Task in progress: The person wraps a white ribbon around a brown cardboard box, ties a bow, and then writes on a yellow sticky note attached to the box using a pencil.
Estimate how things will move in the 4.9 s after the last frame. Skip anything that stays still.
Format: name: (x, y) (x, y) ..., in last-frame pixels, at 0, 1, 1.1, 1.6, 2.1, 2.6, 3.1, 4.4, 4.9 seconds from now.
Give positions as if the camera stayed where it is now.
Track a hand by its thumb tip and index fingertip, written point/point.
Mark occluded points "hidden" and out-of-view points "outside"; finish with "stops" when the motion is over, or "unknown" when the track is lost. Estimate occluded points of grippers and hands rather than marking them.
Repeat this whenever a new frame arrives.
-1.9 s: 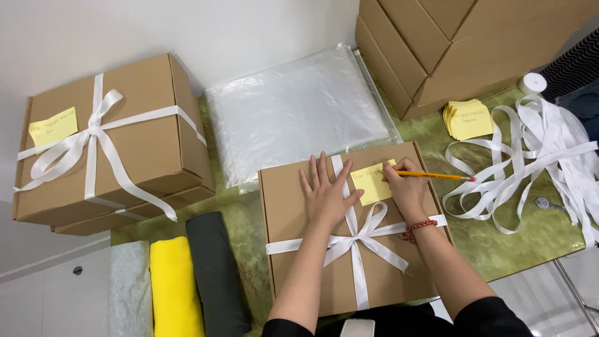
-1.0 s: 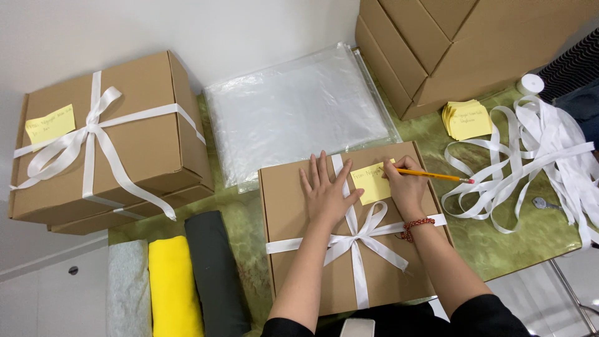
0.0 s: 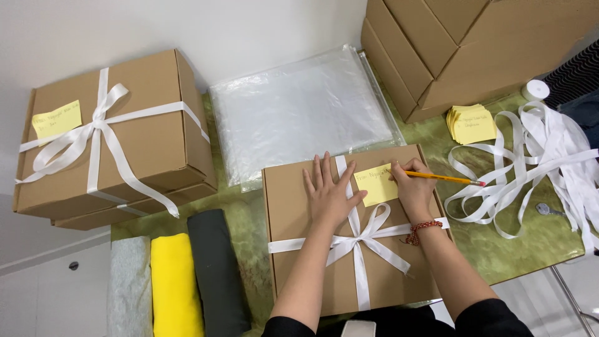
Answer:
yellow pencil: (438, 177) (441, 175) (440, 177) (444, 178) (445, 179) (448, 177) (452, 176) (412, 177) (415, 178)
right hand: (393, 164)/(396, 173) (400, 167)/(402, 173) (397, 163)/(400, 171) (401, 167)/(402, 173) (402, 163)/(404, 171) (408, 165)/(407, 172) (410, 165)/(411, 171) (364, 176)/(371, 181) (372, 176)/(376, 183)

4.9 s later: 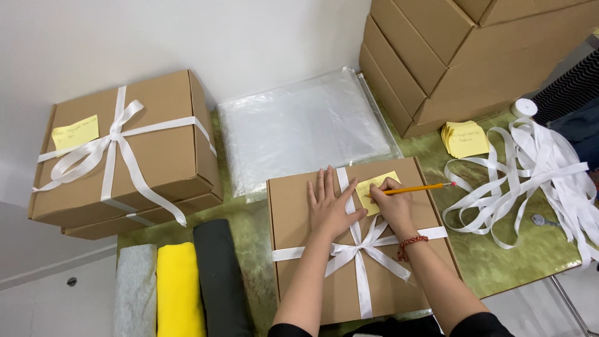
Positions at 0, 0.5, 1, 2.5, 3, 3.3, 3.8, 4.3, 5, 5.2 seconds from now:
yellow pencil: (412, 189) (414, 190) (458, 206) (419, 186) (418, 184) (416, 185) (417, 185) (418, 185) (420, 184) (423, 185)
right hand: (371, 187)/(375, 195) (375, 190)/(378, 196) (409, 183)/(413, 182) (374, 183)/(381, 189) (374, 184)/(380, 191) (372, 186)/(379, 191) (372, 185)/(378, 191) (370, 183)/(376, 189) (376, 185)/(382, 191) (379, 186)/(384, 191)

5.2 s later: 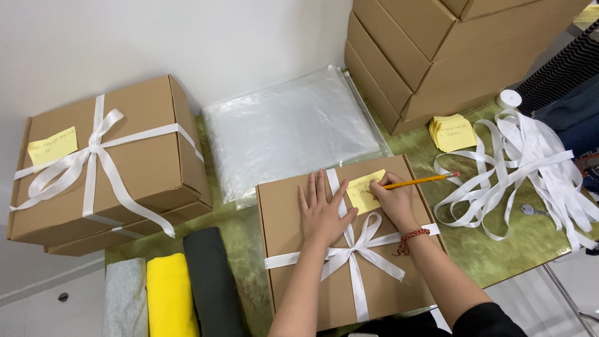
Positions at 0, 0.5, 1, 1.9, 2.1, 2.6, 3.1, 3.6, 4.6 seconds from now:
yellow pencil: (414, 182) (414, 185) (414, 186) (424, 182) (422, 182) (423, 182) stops
right hand: (370, 184)/(375, 189) (371, 182)/(376, 189) (375, 182)/(379, 188) (381, 181)/(386, 186) (376, 179)/(383, 185) (378, 179)/(384, 185) (382, 181)/(386, 187) (377, 179)/(382, 186) (389, 181)/(392, 186)

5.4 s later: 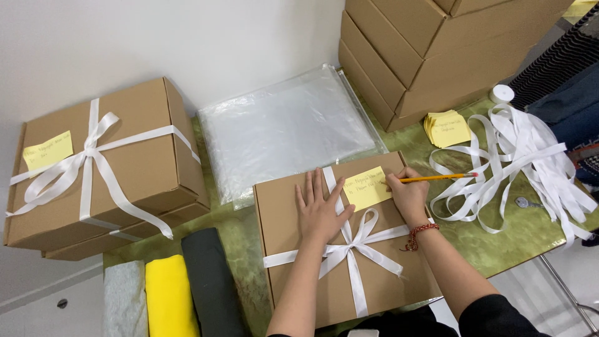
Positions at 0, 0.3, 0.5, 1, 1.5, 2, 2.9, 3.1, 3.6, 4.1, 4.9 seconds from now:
yellow pencil: (430, 178) (443, 176) (441, 160) (429, 176) stops
yellow sticky note: (367, 189) (367, 189) (367, 189) (367, 189) (367, 189) (369, 188) (366, 175) (366, 175) stops
left hand: (355, 206)/(343, 178) (355, 206)/(343, 179) (353, 205)/(345, 180) (352, 206)/(348, 184) (357, 208)/(350, 184) (355, 206)/(348, 183) (367, 194)/(361, 184) (366, 195)/(361, 187) (365, 195)/(361, 188) (363, 192)/(361, 187) (353, 182)/(354, 183)
right hand: (392, 177)/(392, 182) (400, 171)/(400, 177) (421, 169)/(419, 176) (431, 199)/(431, 186) (415, 181)/(409, 175) (389, 192)/(389, 189) (378, 182)/(380, 183) (380, 179)/(379, 184) (380, 180)/(380, 182) stops

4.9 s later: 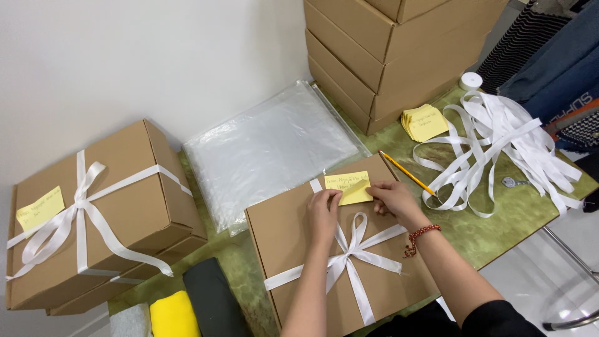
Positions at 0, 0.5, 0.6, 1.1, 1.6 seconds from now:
left hand: (339, 194)/(340, 194) (364, 193)/(364, 187) (367, 192)/(367, 188) (359, 193)/(358, 198) (356, 197)/(356, 205)

